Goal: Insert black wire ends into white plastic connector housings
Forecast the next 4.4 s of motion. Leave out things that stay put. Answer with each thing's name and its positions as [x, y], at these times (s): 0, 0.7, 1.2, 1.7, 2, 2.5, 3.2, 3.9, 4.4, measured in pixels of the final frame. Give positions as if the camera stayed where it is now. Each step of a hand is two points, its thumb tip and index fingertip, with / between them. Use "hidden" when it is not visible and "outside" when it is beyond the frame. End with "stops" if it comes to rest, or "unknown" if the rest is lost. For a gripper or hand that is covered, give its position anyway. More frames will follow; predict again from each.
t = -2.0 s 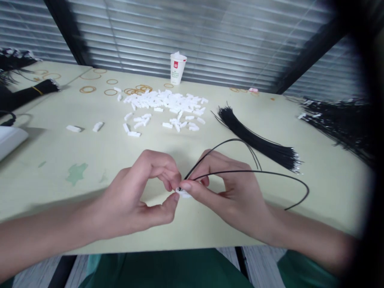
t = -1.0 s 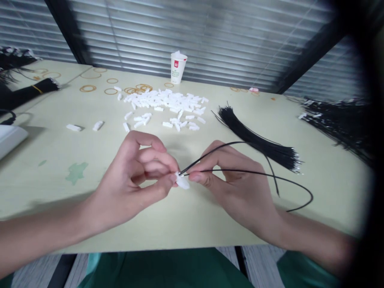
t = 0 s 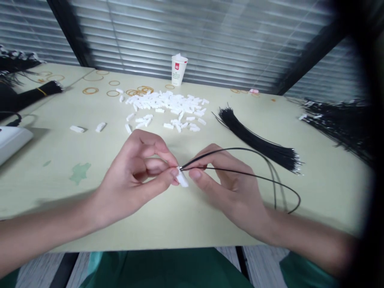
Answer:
white plastic connector housing: [182, 178] [182, 182] [182, 182] [184, 181] [171, 149] [175, 149] [173, 156] [173, 163] [174, 164]
pair of black wires: [252, 164] [247, 161] [247, 164] [255, 166] [196, 192] [144, 208] [150, 211] [174, 216] [216, 214]
left hand: [177, 173]/[167, 155] [175, 181]/[169, 161] [173, 183]/[170, 169] [173, 182]/[178, 166] [163, 152]/[175, 150] [162, 145]/[173, 147] [173, 156]/[174, 154] [177, 163]/[170, 163] [176, 165]/[180, 153]
right hand: [190, 174]/[190, 174] [191, 169]/[191, 171] [188, 174]/[188, 174] [193, 174]/[192, 175] [198, 209]/[188, 216] [221, 145]/[209, 139] [232, 122]/[231, 123] [205, 147]/[192, 148] [197, 165]/[193, 168]

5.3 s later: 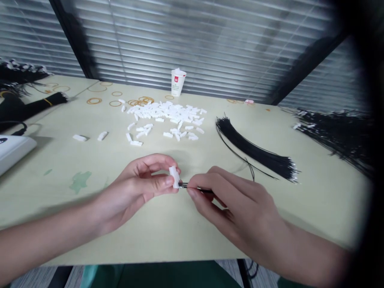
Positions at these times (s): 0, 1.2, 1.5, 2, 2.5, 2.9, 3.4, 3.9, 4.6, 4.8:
pair of black wires: [207, 191] [185, 189] [186, 189] [186, 188] [187, 187] [187, 186] [183, 182] [205, 205] [256, 261] [257, 261]
black wire: [248, 164] [251, 172] [251, 172] [253, 172] [256, 173] [258, 173] [258, 174] [255, 183] [239, 176] [239, 176]
left hand: [175, 179]/[176, 169] [177, 181]/[178, 173] [176, 182]/[177, 173] [178, 181]/[177, 172] [179, 183]/[177, 175] [178, 185]/[178, 177] [173, 184]/[179, 177] [172, 180]/[173, 173] stops
right hand: [199, 195]/[193, 197] [198, 196]/[196, 194] [199, 197]/[195, 193] [198, 195]/[197, 195] [205, 193]/[197, 194] [210, 193]/[198, 196] [200, 190]/[197, 194] [191, 186]/[193, 190] [187, 184]/[188, 191] [187, 184]/[185, 187]

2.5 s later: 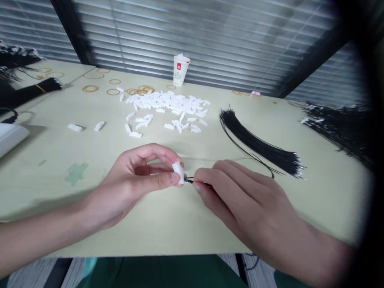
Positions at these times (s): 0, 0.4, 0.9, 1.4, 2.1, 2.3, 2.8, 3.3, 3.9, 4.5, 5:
white plastic connector housing: [179, 172] [179, 173] [178, 172] [173, 167] [174, 167] [175, 166] [170, 157] [171, 161] [171, 162] [172, 164] [172, 166]
pair of black wires: [189, 182] [189, 180] [186, 176] [209, 201] [266, 264] [266, 263] [267, 250] [240, 215] [216, 183] [205, 178] [236, 207]
black wire: [268, 167] [270, 168] [269, 168] [267, 179] [247, 171] [247, 171] [256, 173] [207, 163] [271, 189] [275, 185] [266, 181]
left hand: [180, 177]/[178, 168] [179, 179]/[179, 170] [174, 177]/[181, 171] [173, 173]/[175, 166] [176, 172]/[175, 166] [177, 169]/[175, 164] [174, 161]/[170, 154] [175, 163]/[171, 157] [174, 165]/[169, 157] [175, 167]/[170, 159] [175, 170]/[172, 161]
right hand: [209, 188]/[200, 189] [213, 188]/[201, 191] [203, 184]/[200, 189] [193, 180]/[196, 184] [188, 178]/[190, 185] [189, 178]/[187, 180] [200, 170]/[184, 162] [213, 161]/[205, 151] [197, 172]/[192, 172] [200, 174]/[195, 180] [196, 179]/[189, 184]

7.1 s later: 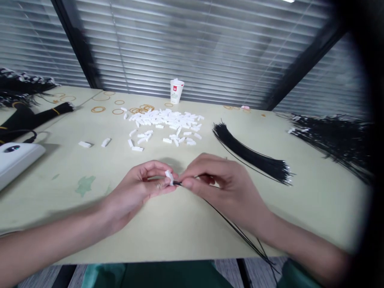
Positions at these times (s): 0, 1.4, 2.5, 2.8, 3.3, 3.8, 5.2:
pair of black wires: [231, 224] [215, 218] [216, 218] [224, 222] [227, 228] [232, 236] [203, 228]
black wire: [201, 177] [204, 184] [213, 153] [185, 183] [200, 183] [238, 169] [245, 217]
right hand: [186, 177]/[180, 178] [194, 184]/[201, 193] [194, 185]/[216, 203] [194, 184]/[198, 191] [195, 187]/[190, 187] [194, 186]/[190, 191] [213, 136]/[212, 137]

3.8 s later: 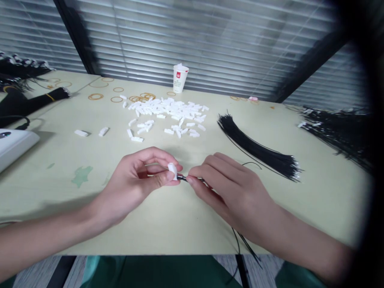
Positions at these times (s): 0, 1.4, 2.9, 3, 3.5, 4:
white plastic connector housing: [173, 170] [172, 166] [174, 173] [175, 174] [176, 175] [177, 178]
pair of black wires: [240, 236] [207, 225] [216, 220] [217, 220] [215, 216] [218, 220]
black wire: [249, 163] [254, 215] hidden hidden hidden hidden
pair of black wires: hidden hidden [247, 166] [247, 167] [247, 163] [237, 163]
left hand: [176, 176]/[176, 168] [177, 167]/[178, 166] [179, 174]/[178, 168] [179, 177]/[179, 170] [178, 179]/[177, 170] [179, 181]/[177, 176]
right hand: [197, 180]/[193, 185] [218, 128]/[216, 129] [186, 171]/[185, 173] [187, 173]/[187, 174] [191, 174]/[190, 177] [189, 177]/[191, 179]

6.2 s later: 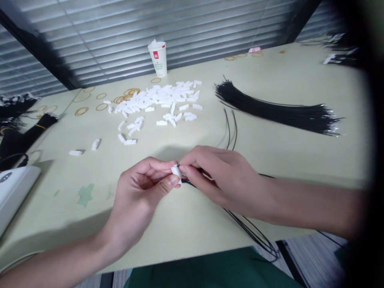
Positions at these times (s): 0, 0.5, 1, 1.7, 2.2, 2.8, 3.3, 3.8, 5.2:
white plastic connector housing: [176, 174] [174, 170] [175, 171] [178, 174] [174, 167] [171, 166] [163, 167] [165, 170] [170, 170]
pair of black wires: [240, 222] [253, 232] [240, 218] [242, 222] [233, 212] [226, 214] [224, 217] [224, 218] [229, 213]
pair of black wires: [232, 140] [232, 136] [233, 131] [232, 136] [240, 132] [243, 135] [200, 154] [215, 156] [214, 121]
left hand: [180, 178]/[178, 170] [177, 175]/[174, 166] [177, 173]/[175, 165] [181, 178]/[180, 170] [178, 170]/[175, 163] [176, 169]/[172, 164] [167, 167]/[165, 163] [167, 170]/[165, 163] [173, 171]/[169, 163]
right hand: [188, 172]/[188, 176] [197, 172]/[192, 185] [194, 163]/[192, 174] [201, 167]/[194, 180] [190, 160]/[182, 159] [187, 165]/[187, 166] [206, 111]/[201, 119] unknown

